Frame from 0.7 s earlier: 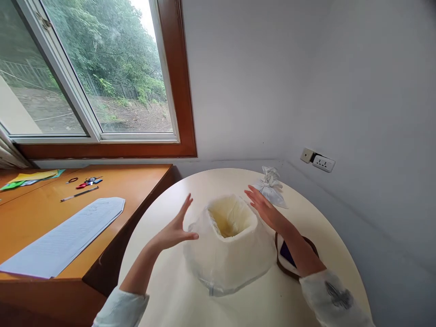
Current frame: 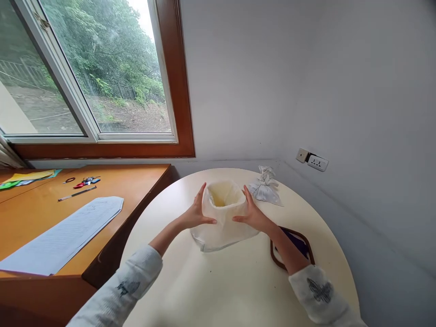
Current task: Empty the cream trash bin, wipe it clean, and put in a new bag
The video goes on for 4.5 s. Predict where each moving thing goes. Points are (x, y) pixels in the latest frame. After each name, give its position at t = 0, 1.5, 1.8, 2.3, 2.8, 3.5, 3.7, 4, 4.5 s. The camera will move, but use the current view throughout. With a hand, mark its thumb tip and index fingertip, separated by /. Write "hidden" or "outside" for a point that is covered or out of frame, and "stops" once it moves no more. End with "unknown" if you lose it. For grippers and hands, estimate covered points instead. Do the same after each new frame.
brown bin rim: (292, 250) (292, 250) (287, 238) (252, 185) (225, 183) (232, 178) (243, 174) (249, 175) (250, 178)
left hand: (217, 222)/(204, 184) (200, 303)/(211, 264) (198, 315)/(210, 263) (197, 319)/(209, 265) outside/(209, 264) (194, 279)/(206, 250) (209, 194)/(213, 184) (227, 198)/(228, 177) unknown
right hand: (234, 220)/(247, 186) (283, 271)/(276, 256) (283, 264)/(278, 260) (259, 217)/(253, 211) (227, 206)/(222, 204) (235, 203)/(229, 200) (246, 198)/(240, 194) (253, 199)/(247, 194) (255, 202)/(249, 197)

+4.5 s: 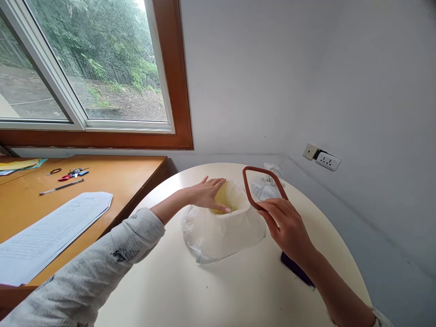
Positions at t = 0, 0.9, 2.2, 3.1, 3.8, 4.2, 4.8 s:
brown bin rim: (266, 190) (264, 194) (262, 196) (227, 196) stops
right hand: (264, 212)/(256, 206) (263, 216)/(255, 210) (260, 218)/(254, 211) (220, 213)/(214, 211) (244, 194)/(246, 171) (249, 203)/(242, 179) (248, 210)/(241, 179)

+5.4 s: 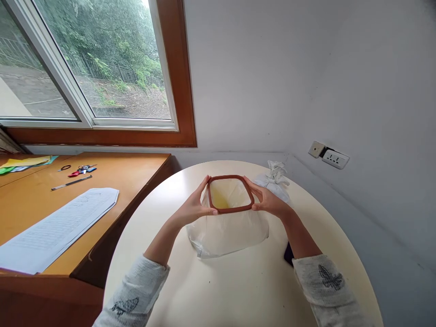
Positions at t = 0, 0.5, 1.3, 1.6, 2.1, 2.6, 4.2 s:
cream trash bin: (230, 208) (230, 208) (230, 208) (230, 208) (231, 211) (231, 212) (249, 215)
loose white plastic bag: (228, 225) (228, 225) (228, 225) (228, 225) (230, 227) (230, 228) (252, 232)
brown bin rim: (230, 194) (230, 194) (230, 194) (231, 195) (232, 197) (233, 198) (250, 199)
dark purple cloth: (289, 255) (289, 255) (289, 255) (289, 255) (289, 255) (289, 255) (317, 273)
left hand: (219, 210)/(209, 175) (218, 212)/(208, 176) (219, 211)/(210, 173) (220, 213)/(212, 176) (224, 217)/(215, 178) (223, 219)/(217, 180) (250, 238)/(231, 196)

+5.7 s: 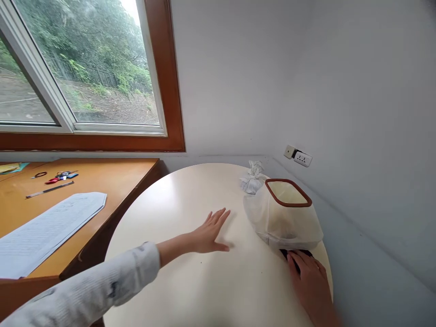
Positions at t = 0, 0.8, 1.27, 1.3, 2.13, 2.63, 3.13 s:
left hand: (231, 252)/(231, 211) (190, 280)/(200, 246) unknown

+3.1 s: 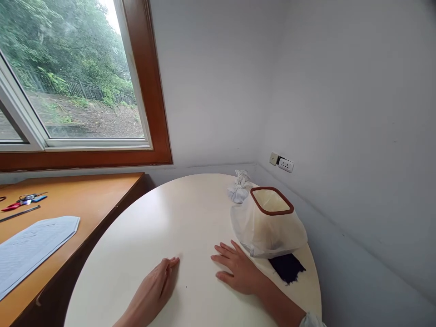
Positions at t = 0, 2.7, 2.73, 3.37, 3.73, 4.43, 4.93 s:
cream trash bin: (269, 218) (192, 225) (192, 225) (194, 225) (193, 225) (194, 225) (189, 224)
loose white plastic bag: (268, 226) (200, 243) (200, 243) (204, 239) (205, 240) (206, 242) (203, 241)
brown bin rim: (272, 201) (190, 209) (190, 210) (224, 187) (257, 220) (258, 226) (257, 228)
right hand: (219, 275)/(211, 259) (192, 227)/(193, 225) (192, 228)/(193, 226) (222, 208)/(224, 207) (248, 227)/(249, 229) (249, 235)/(250, 239) (245, 228)/(243, 227)

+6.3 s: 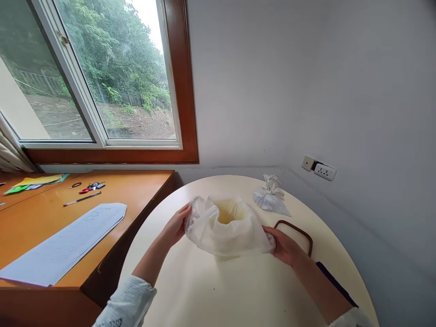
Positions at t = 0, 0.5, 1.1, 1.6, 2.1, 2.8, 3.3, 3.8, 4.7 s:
loose white plastic bag: (228, 229) (232, 215) (238, 250) (246, 220) (245, 179) (225, 208) (253, 225) (229, 249) (216, 271)
left hand: (195, 207)/(198, 201) (178, 200)/(183, 190) (215, 225)/(217, 217) (224, 201)/(218, 193) (184, 172)/(183, 160) (190, 171)/(200, 164) (222, 220)/(234, 227) (223, 231)/(228, 224) (233, 247)/(235, 243)
right hand: (262, 226)/(255, 227) (283, 212)/(276, 202) (266, 230)/(261, 223) (273, 204)/(271, 202) (303, 171)/(305, 168) (262, 183)/(254, 169) (256, 227)/(252, 222) (222, 303)/(209, 309) (229, 249)/(220, 227)

